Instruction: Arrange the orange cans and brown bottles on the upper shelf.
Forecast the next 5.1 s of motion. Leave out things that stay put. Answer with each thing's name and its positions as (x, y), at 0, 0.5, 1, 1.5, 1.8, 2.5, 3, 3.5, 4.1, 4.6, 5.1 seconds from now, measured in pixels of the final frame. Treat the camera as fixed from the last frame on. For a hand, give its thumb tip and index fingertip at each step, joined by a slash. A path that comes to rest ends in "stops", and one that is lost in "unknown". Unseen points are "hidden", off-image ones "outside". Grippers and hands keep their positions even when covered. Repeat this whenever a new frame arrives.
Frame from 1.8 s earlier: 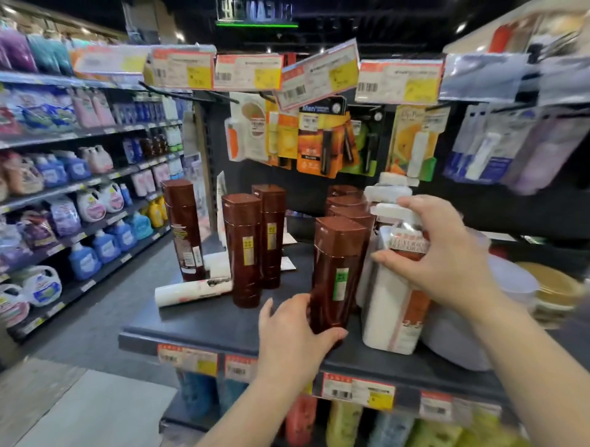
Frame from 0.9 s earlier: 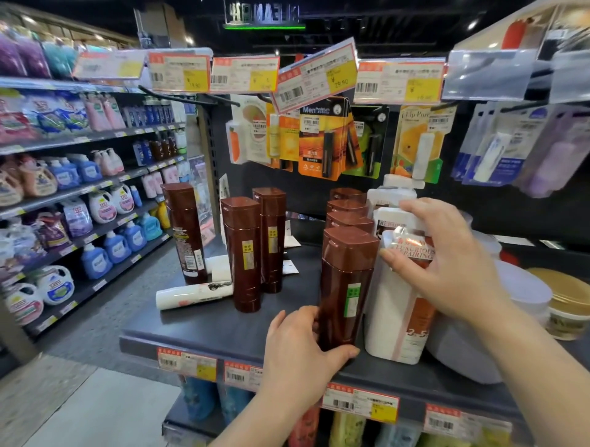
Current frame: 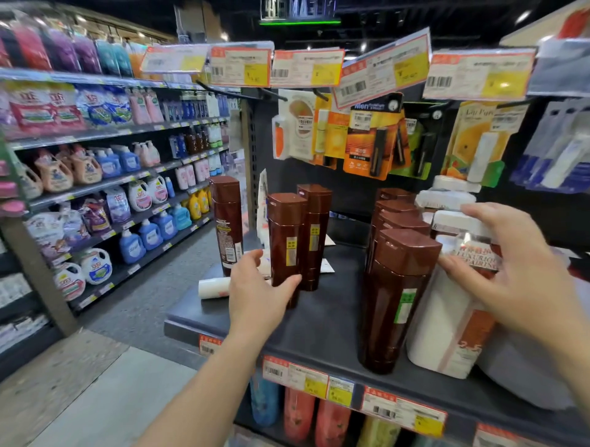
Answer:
brown bottle with yellow sticker: (286, 249) (335, 257) (341, 258) (341, 258) (341, 258) (341, 258) (341, 258) (341, 258) (341, 258) (340, 267) (341, 267)
brown bottle with yellow sticker: (313, 237) (313, 237) (313, 237) (311, 235) (331, 233) (342, 220) (350, 208) (352, 206) stops
left hand: (300, 274)/(261, 250) (344, 299)/(328, 273) (334, 289)/(310, 255) (312, 272)/(314, 243) (328, 273)/(331, 252) (336, 271)/(339, 254) (338, 272)/(340, 257) (341, 278)/(342, 256) (310, 274)/(317, 256) (337, 319)/(340, 286) unknown

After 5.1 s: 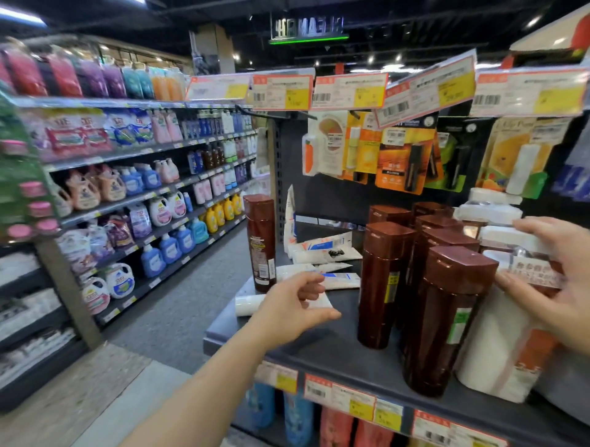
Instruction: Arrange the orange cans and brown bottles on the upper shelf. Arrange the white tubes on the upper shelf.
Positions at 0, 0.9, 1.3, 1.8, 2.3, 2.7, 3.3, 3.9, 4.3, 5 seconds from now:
brown bottle with yellow sticker: (262, 242) (300, 272) (320, 288) (336, 295) (372, 309) (370, 308) (372, 307) (375, 310) stops

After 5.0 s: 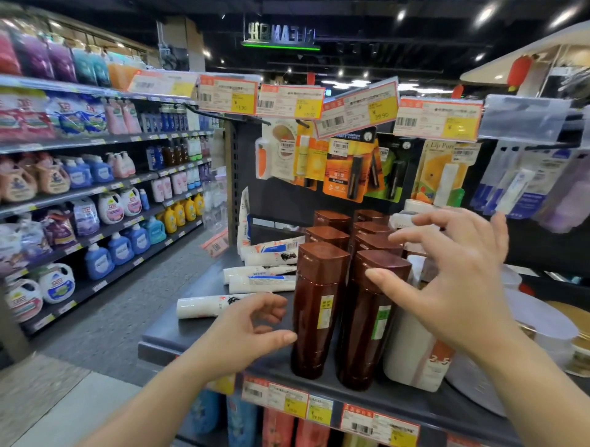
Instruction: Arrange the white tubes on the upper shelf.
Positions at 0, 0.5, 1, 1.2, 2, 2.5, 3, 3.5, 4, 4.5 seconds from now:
white tube with black print: (212, 306) (212, 306) (236, 281) (227, 261) (239, 270) (234, 267) (238, 270) (232, 287) (226, 271) (226, 271)
white tube with black print: (259, 272) (259, 272) (259, 272) (259, 272) (244, 268) (236, 249) (241, 252) (247, 258) (244, 253) (237, 246)
white tube with black print: (265, 283) (265, 283) (265, 283) (265, 283) (265, 283) (265, 283) (265, 283) (265, 283) (265, 283) (243, 290)
left hand: (298, 340)/(289, 303) (225, 300)/(238, 271) (220, 299)/(230, 262) (211, 287)/(225, 263) (241, 273)/(224, 273) (216, 268)/(221, 263) (219, 275)/(230, 262) (221, 279)/(235, 264) (224, 273)/(232, 260) (219, 268)/(228, 255)
right hand: (369, 268)/(385, 243) (196, 259)/(235, 230) (201, 296)/(231, 299) (209, 274)/(227, 289) (220, 292)/(232, 285) (221, 291)/(224, 285) (218, 291)/(237, 287) (217, 306)/(233, 306) (196, 270)/(198, 265) (213, 278)/(225, 280)

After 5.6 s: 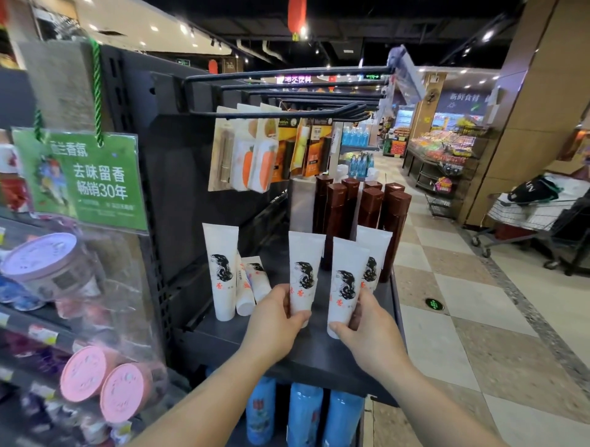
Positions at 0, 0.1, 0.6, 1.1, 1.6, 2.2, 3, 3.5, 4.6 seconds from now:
white tube with black print: (304, 276) (307, 274) (324, 267) (326, 261) stops
white tube with black print: (346, 287) (352, 290) (378, 293) stops
white tube with black print: (243, 288) (243, 288) (243, 288) (243, 288) (243, 288) (243, 288) (247, 301) (254, 290) (266, 278)
white tube with black print: (257, 277) (257, 277) (257, 277) (257, 277) (257, 277) (273, 288) (281, 305) (289, 290) (305, 286)
left hand: (307, 311)/(297, 287) (309, 310)/(300, 285) (327, 300)/(315, 277) (278, 308)/(268, 284) (235, 311)/(216, 299) (232, 300)/(219, 279) (267, 319)/(244, 324) (263, 325)/(263, 325) (278, 314)/(257, 302)
right hand: (332, 323)/(342, 292) (338, 327)/(349, 301) (362, 329)/(373, 307) (275, 318)/(281, 297) (230, 313)/(239, 275) (255, 328)/(259, 303) (283, 327)/(293, 297) (295, 317)/(297, 321) (292, 324)/(307, 312)

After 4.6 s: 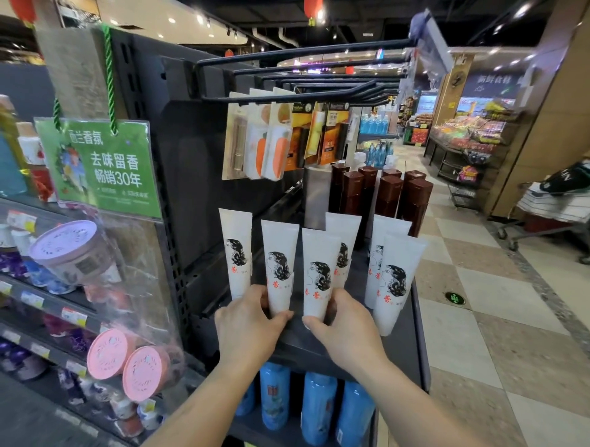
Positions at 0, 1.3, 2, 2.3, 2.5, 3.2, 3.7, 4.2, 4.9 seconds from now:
white tube with black print: (382, 258) (382, 258) (382, 258) (370, 256) (373, 271) (399, 291) (398, 285) (388, 289) (378, 290)
white tube with black print: (342, 251) (342, 251) (342, 251) (342, 251) (342, 251) (342, 251) (342, 251) (342, 251) (393, 254)
white tube with black print: (395, 284) (376, 291) (378, 295) (368, 291) (362, 292) (365, 291) (373, 288) stops
left hand: (291, 303)/(271, 291) (361, 336)/(346, 328) (393, 338)/(353, 308) (387, 332)/(361, 321) (375, 334)/(366, 324) (383, 330)/(351, 317) (416, 310)/(403, 301) (404, 306)/(385, 297) (399, 313)/(381, 303)
right hand: (305, 313)/(320, 301) (360, 329)/(373, 318) (396, 314)/(399, 290) (368, 304)/(369, 284) (381, 318)/(372, 300) (421, 337)/(401, 318) (421, 328)/(390, 313) (365, 286)/(340, 259) (392, 301)/(373, 281)

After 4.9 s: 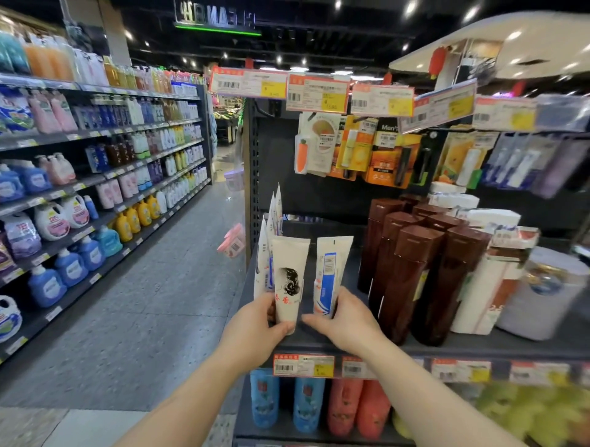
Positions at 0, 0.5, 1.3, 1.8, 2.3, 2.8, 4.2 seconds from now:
white tube with black print: (289, 284) (291, 283) (292, 282) (296, 281) (301, 282) (300, 282) (309, 281)
white tube with black print: (329, 277) (330, 281) (334, 285) (340, 283) (345, 284) (347, 283) (351, 282)
white tube with black print: (261, 263) (261, 263) (261, 263) (261, 263) (261, 263) (269, 260) (279, 261)
left hand: (293, 323)/(288, 300) (296, 322)/(290, 301) (295, 320)/(287, 297) (300, 319)/(294, 296) (307, 320)/(301, 298) (279, 300)/(267, 277) (314, 321)/(306, 304)
right hand: (303, 314)/(321, 298) (302, 326)/(324, 299) (317, 326)/(326, 303) (324, 320)/(330, 303) (330, 321)/(341, 293) (334, 319)/(342, 294) (338, 317)/(352, 291)

